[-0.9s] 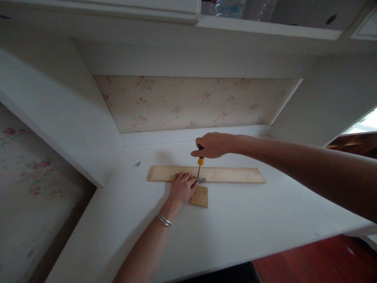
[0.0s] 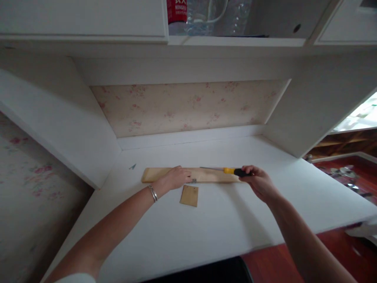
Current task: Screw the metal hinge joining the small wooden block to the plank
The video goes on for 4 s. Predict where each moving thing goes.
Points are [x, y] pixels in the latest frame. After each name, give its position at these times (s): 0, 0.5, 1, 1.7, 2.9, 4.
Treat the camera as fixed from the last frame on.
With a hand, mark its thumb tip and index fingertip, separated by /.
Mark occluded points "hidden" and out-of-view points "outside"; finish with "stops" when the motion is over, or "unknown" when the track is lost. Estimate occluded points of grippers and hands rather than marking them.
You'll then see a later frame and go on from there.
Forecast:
yellow and black screwdriver: [229, 171] [247, 192] [228, 190] [227, 191] stops
small metal hinge: [193, 180] [193, 181] [192, 182] [191, 182] [189, 188] [193, 190]
right hand: [241, 177]/[248, 174] [261, 203]/[268, 201] [240, 200]/[247, 199] [239, 201]/[246, 200] [239, 202]/[244, 202] [237, 202]/[243, 201]

